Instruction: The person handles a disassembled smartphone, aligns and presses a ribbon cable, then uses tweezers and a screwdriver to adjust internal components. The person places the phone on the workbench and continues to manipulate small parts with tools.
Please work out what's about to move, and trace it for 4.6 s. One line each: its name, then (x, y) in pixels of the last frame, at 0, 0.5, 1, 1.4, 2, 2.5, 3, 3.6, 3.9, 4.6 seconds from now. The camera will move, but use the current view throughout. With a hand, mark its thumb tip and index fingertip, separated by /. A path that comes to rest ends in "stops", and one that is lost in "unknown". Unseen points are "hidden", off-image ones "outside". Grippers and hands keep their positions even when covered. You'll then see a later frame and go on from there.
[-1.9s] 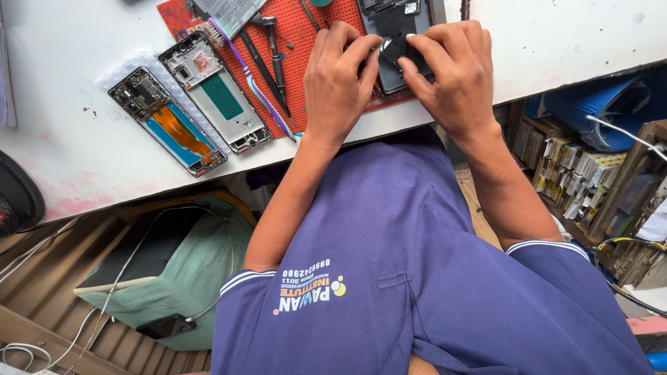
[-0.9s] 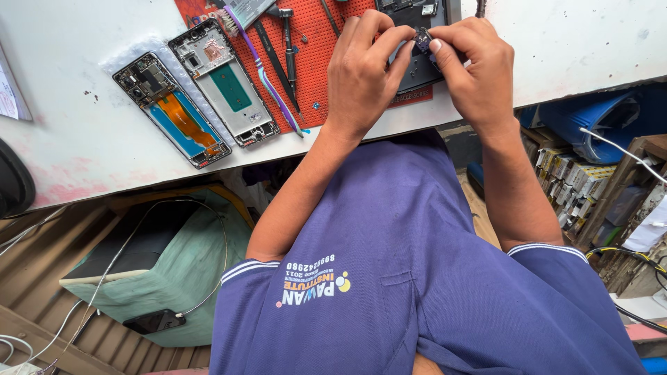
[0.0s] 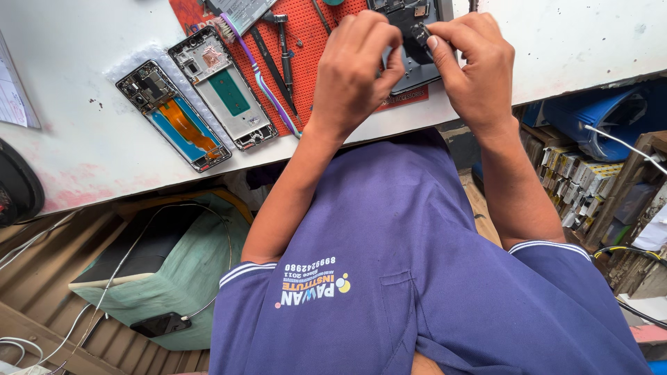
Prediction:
black cover plate with flexible sheet: (414, 34) (402, 20) (414, 21) stops
thin metal pry tool: (321, 17) (321, 17) (321, 17) (321, 17) (149, 66) (153, 120) (141, 119) (164, 74) (258, 52) (258, 52)
black precision screwdriver: (285, 56) (285, 56) (285, 56) (285, 56) (285, 56) (285, 56) (285, 56) (285, 56) (285, 56) (280, 29)
left hand: (398, 50)/(392, 41) (293, 116)/(286, 116) (193, 155)/(182, 154) (109, 166)/(106, 159) (73, 157)/(63, 150) (66, 158)/(54, 151) (67, 156)/(52, 148) (66, 148)/(48, 141) (59, 134)/(36, 130) (67, 141)/(43, 136)
right hand: (436, 41)/(432, 32) (415, 52)/(409, 39) (294, 70)/(297, 56) (281, 89)/(284, 88) (50, 130)/(43, 101) (47, 156)/(32, 146) (47, 154)/(36, 139) (88, 109)/(83, 100) (222, 72)/(220, 59) (191, 70)/(178, 46)

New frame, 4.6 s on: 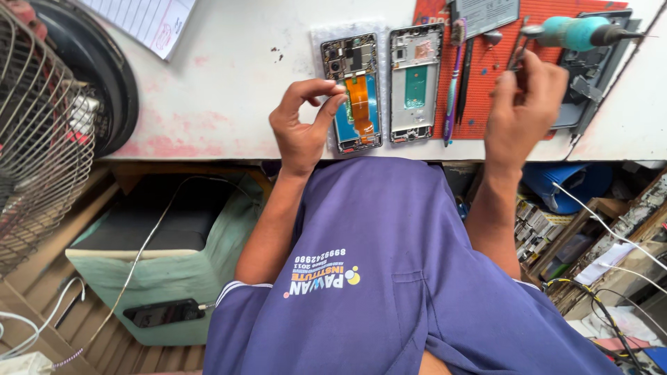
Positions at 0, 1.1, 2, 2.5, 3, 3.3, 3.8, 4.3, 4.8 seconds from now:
black precision screwdriver: (522, 52) (406, 78) (374, 60) (371, 58) (376, 59) (395, 48) (415, 53) (421, 53) (420, 83)
left hand: (342, 95)/(330, 83) (340, 88)/(334, 83) (314, 73)/(324, 44) (309, 70)/(316, 44) (305, 70)/(304, 50) (315, 70)/(309, 71) (326, 60)/(321, 66) (345, 80)/(331, 81) (337, 84)/(326, 85)
right hand: (508, 69)/(522, 47) (366, 94)/(432, 76) (331, 69)/(367, 63) (325, 71)/(363, 59) (333, 71)/(372, 60) (347, 64)/(397, 40) (377, 64)/(434, 44) (397, 66)/(464, 37) (387, 97)/(469, 75)

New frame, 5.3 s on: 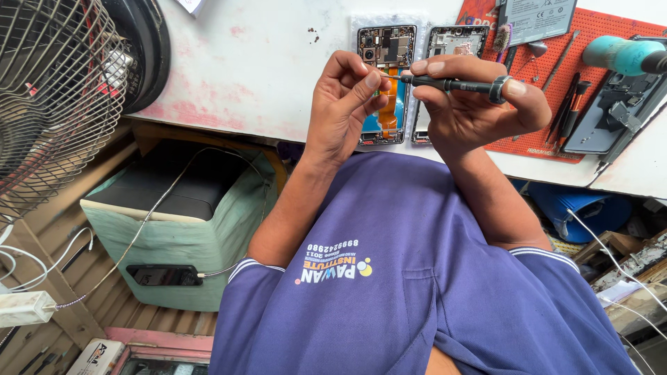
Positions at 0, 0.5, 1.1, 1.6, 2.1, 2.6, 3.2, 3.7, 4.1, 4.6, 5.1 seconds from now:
black precision screwdriver: (453, 83) (459, 78) (461, 67) (435, 43) (419, 41) (417, 47) (424, 51) (432, 49) (482, 37) (574, 75) (561, 96)
left hand: (373, 76)/(361, 73) (378, 75)/(361, 73) (382, 71)/(372, 71) (374, 48)/(374, 39) (335, 51)/(361, 37) (341, 57)/(364, 38) (351, 68)/(371, 44) (355, 60)/(356, 49) (350, 68)/(350, 54) (328, 57)/(330, 50) (325, 56)/(326, 50)
right hand: (414, 93)/(501, 86) (419, 86)/(516, 74) (419, 76)/(514, 63) (392, 52)/(459, 41) (371, 46)/(427, 32) (368, 52)/(419, 42) (379, 51)/(435, 42) (389, 52)/(449, 40) (450, 37)/(529, 9) (550, 95)/(552, 85) (494, 117)/(513, 92)

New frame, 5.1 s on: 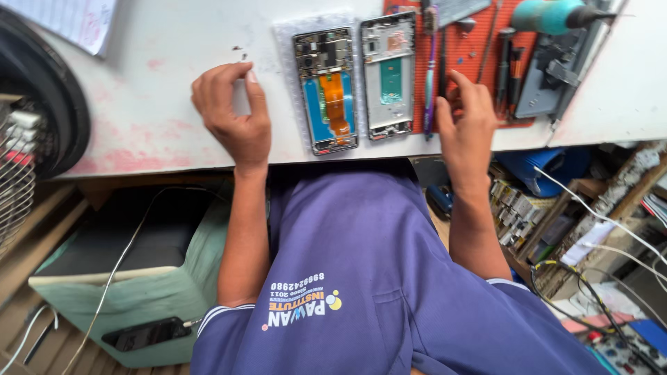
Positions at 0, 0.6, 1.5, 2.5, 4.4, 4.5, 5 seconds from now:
black tweezers: (442, 65) (382, 58) (374, 47) (376, 48) (367, 52) stops
left hand: (251, 74)/(250, 68) (245, 74)/(240, 63) stops
right hand: (440, 101)/(452, 73) (338, 64)/(351, 49) (331, 53)/(342, 39) (333, 51)/(344, 39) (329, 54)/(342, 41) stops

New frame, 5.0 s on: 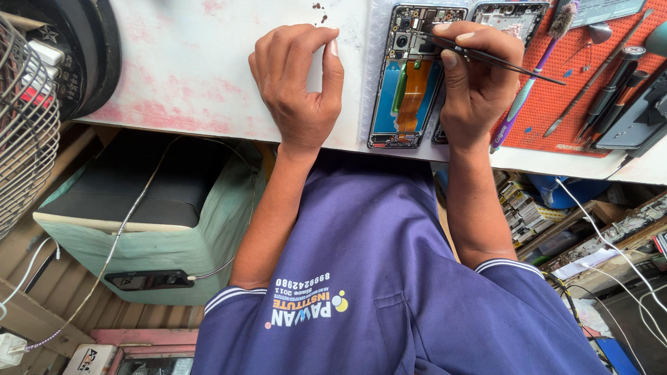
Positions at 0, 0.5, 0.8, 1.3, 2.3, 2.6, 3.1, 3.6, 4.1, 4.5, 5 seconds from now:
black tweezers: (487, 57) (487, 59) (484, 58) (502, 67) (531, 105) (610, 74) (661, 52) outside (568, 150) (542, 153) (534, 132)
left hand: (332, 46)/(334, 36) (332, 46)/(335, 37) (332, 46)/(335, 37) (378, 59)/(381, 44) (438, 67)/(452, 64) (406, 58)/(417, 50) unknown
right hand: (442, 52)/(468, 41) (442, 55)/(469, 41) (439, 54)/(466, 41) (461, 63)/(490, 51) (480, 87)/(511, 80) (568, 67)/(591, 45) (642, 46)/(650, 24) (613, 96)/(633, 81) (515, 134)/(542, 119) (493, 136)/(520, 122) (489, 121)/(511, 103)

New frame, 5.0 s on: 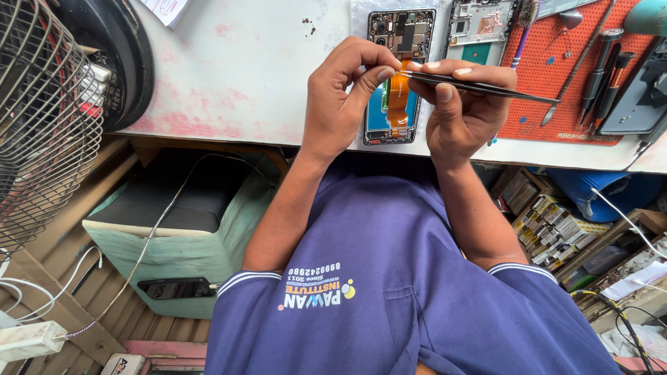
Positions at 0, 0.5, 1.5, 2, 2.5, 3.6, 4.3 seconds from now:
black tweezers: (477, 86) (471, 92) (533, 114) (591, 135) (556, 94) (542, 90) (542, 90)
orange and black screwdriver: (612, 89) (612, 89) (612, 89) (612, 89) (612, 89) (480, 76) (445, 48)
left hand: (389, 67)/(392, 65) (392, 68)/(390, 63) (407, 31)/(406, 30) (423, 31)/(422, 30) (436, 39)/(438, 35) (410, 30)/(412, 10) (386, 33)/(381, 18)
right hand: (444, 87)/(464, 71) (435, 89)/(458, 76) (514, 103)/(540, 96) (579, 123)/(600, 124) (557, 127)/(582, 118) (506, 65)/(544, 47) (438, 33)/(503, 17)

